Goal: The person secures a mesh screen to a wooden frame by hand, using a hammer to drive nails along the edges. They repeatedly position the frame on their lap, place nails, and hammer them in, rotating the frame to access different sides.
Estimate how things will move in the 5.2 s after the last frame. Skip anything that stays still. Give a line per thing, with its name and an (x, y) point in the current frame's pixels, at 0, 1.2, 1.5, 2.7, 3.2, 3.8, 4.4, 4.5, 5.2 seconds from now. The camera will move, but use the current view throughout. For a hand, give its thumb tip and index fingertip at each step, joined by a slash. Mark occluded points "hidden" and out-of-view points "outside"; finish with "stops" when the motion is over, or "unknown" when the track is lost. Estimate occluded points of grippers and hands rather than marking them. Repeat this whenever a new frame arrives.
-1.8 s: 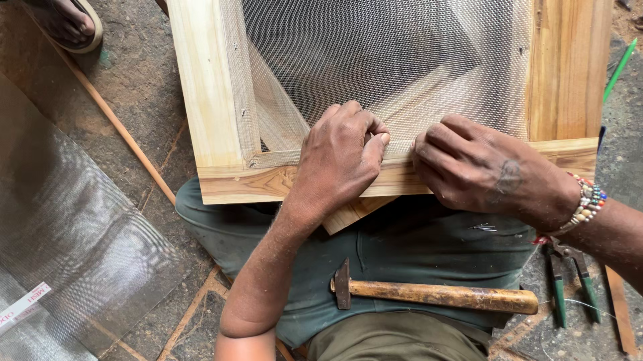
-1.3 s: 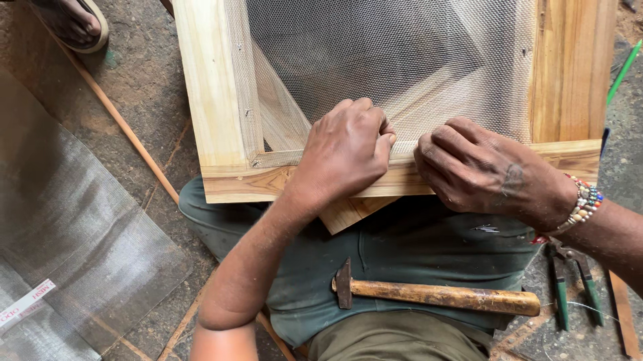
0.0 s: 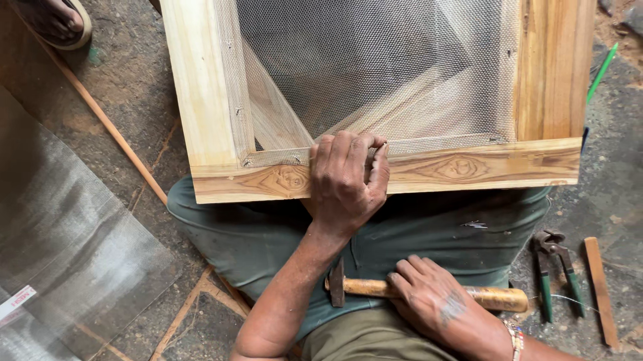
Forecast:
wooden frame with mesh screen: (374, 55) (374, 55) (374, 55) (374, 55) (374, 55) (374, 55) (374, 55) (374, 55) (363, 68)
wooden-handled hammer: (417, 292) (493, 194) (490, 193) (505, 189) (494, 183) (501, 181) (485, 199) (494, 212) (463, 315)
left hand: (383, 150)/(378, 142) (381, 151)/(375, 147) (383, 152)/(375, 149) (373, 188)/(375, 154) (375, 190)/(369, 156) (374, 190)/(370, 158) (378, 189)/(368, 159) (381, 191)/(368, 160) (391, 196)/(368, 165)
right hand: (396, 302)/(400, 287) (479, 189)/(469, 166) (471, 190)/(467, 166) (495, 186)/(494, 163) (487, 188)/(489, 156) (474, 187)/(462, 160) (482, 197)/(456, 179) (481, 185)/(464, 175) (480, 263)/(479, 256)

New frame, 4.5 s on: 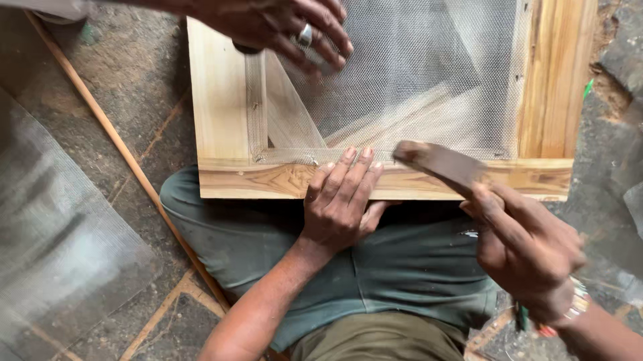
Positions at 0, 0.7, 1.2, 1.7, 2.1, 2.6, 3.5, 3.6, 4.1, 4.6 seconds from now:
wooden frame with mesh screen: (387, 58) (378, 79) (375, 70) stops
wooden-handled hammer: (497, 216) (453, 320) stops
small metal nail: hidden hidden hidden (472, 233) (490, 235) (465, 141) (456, 141) stops
left hand: (385, 195)/(375, 164) (395, 200)/(375, 169) (394, 197)/(374, 169) (458, 241)/(459, 225) (478, 248)/(479, 240) (460, 142)/(456, 136) (455, 142)/(448, 138) (455, 139)/(447, 136) (453, 142)/(445, 141) (451, 142)/(444, 144)
right hand: (483, 192)/(472, 180) (471, 269)/(470, 262) (467, 233)/(474, 227) (473, 244)/(480, 237) (483, 256)/(499, 241) (488, 173)/(485, 146) (482, 163)/(481, 143) (476, 182)/(478, 163) (417, 315)/(425, 299) (418, 314)/(426, 299)

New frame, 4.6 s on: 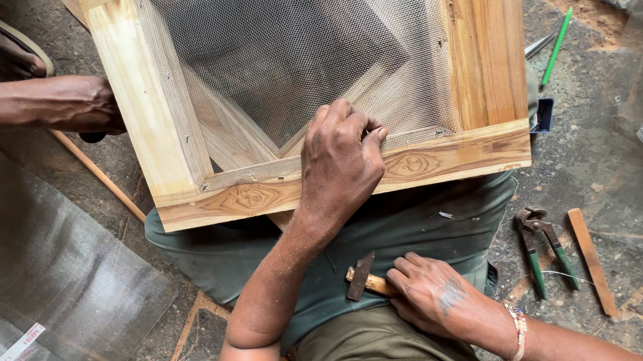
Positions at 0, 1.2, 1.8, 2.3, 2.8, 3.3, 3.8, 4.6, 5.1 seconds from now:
wooden-handled hammer: (432, 303) (468, 91) (512, 116) (510, 140) (511, 150) (499, 161) (507, 164) (507, 170) (514, 163)
small metal nail: (385, 129) (375, 131) (382, 125) (386, 133) (382, 138) (384, 137) (385, 137) (386, 139) (386, 144)
left hand: (380, 131)/(375, 133) (375, 135)/(369, 139) (376, 138)/(380, 120) (381, 138)/(379, 129) (381, 142)/(375, 138) (383, 138)/(376, 137) (380, 137)/(376, 139) (389, 144)/(380, 139) (400, 157)/(374, 135)
right hand: (395, 303)/(400, 287) (442, 104)/(421, 84) (488, 122)/(471, 98) (489, 143)/(475, 114) (472, 150)/(462, 117) (450, 158)/(446, 130) (459, 156)/(453, 136) (456, 159)/(450, 133) (472, 154)/(467, 133)

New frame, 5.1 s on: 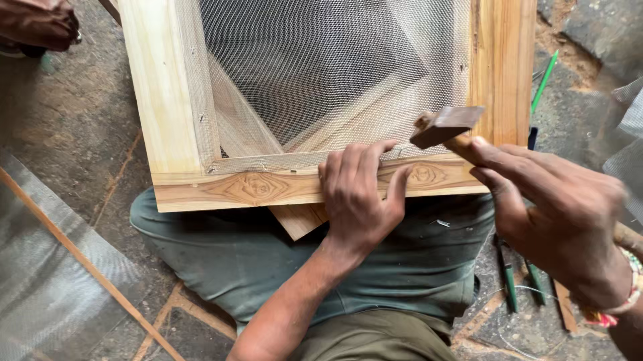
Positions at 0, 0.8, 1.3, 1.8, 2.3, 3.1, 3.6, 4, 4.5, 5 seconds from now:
wooden frame with mesh screen: (327, 60) (327, 60) (327, 60) (327, 60) (327, 60) (327, 60) (327, 60) (327, 60) (369, 40) (364, 42)
wooden-handled hammer: (522, 180) (484, 184) (487, 165) (436, 152) (456, 214) (467, 252) (426, 335) (361, 348) stops
left hand: (414, 168)/(390, 145) (391, 199)/(378, 170) (390, 199)/(381, 170) (386, 198)/(381, 169) (394, 198)/(381, 169) (391, 201)/(381, 174) (332, 213)/(316, 192) (332, 227)/(308, 183) (264, 216)/(254, 210) (232, 203)/(168, 180)
right hand: (486, 169)/(484, 148) (476, 171)/(464, 157) (499, 146)/(478, 128) (464, 132)/(448, 115) (492, 178)/(482, 156) (483, 186)/(468, 176) (416, 305)/(414, 281) (406, 283)/(410, 262) (526, 195)/(551, 181) (514, 174)/(527, 175)

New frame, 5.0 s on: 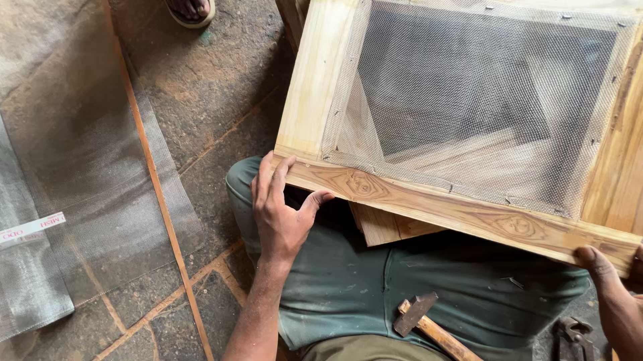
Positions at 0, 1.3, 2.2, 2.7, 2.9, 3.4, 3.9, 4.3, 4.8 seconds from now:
wooden frame with mesh screen: (482, 100) (453, 113) (457, 66) (441, 81) (444, 80) (455, 91) (468, 95) stops
small metal nail: hidden hidden hidden hidden hidden hidden (455, 271) (439, 249) (393, 168)
left hand: (333, 194)/(291, 157) (380, 188)/(334, 144) (487, 127)/(472, 55) (330, 135)/(310, 125) (328, 142)/(312, 134) (335, 172)/(315, 167) (446, 275)/(449, 260) (429, 244)/(427, 240) (388, 169)/(387, 165)
right hand: (584, 250)/(593, 257) outside (532, 232)/(575, 213) (550, 271)/(555, 262) (517, 270)/(525, 259) (495, 270)/(508, 264) (462, 286)/(472, 271) (441, 272)/(468, 262) (420, 319)/(424, 301)

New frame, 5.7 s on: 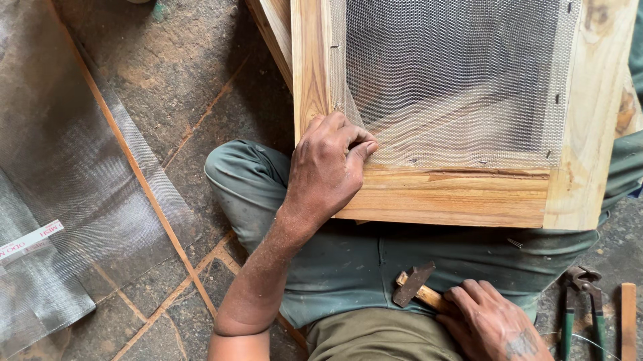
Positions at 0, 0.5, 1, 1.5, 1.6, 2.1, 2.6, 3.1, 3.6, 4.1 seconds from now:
wooden-handled hammer: (462, 314) (460, 315) (459, 314) (470, 314) (479, 302) (507, 169) (486, 147) (502, 160) (486, 232) (485, 226)
left hand: (373, 146)/(369, 143) (371, 145)/(368, 143) (371, 146)/(367, 143) (374, 147)/(370, 144) (373, 144)/(370, 143) (376, 148)/(368, 151) (368, 149)/(361, 154) (370, 151)/(365, 149) (371, 153)/(370, 146) (372, 157)/(370, 149)
right hand: (447, 319)/(450, 294) (445, 319)/(446, 296) (443, 317)/(445, 297) (455, 321)/(460, 297) (463, 310)/(468, 287) (467, 161)/(478, 125) (435, 143)/(434, 117) (461, 162)/(465, 125) (466, 230)/(477, 197) (472, 226)/(488, 188)

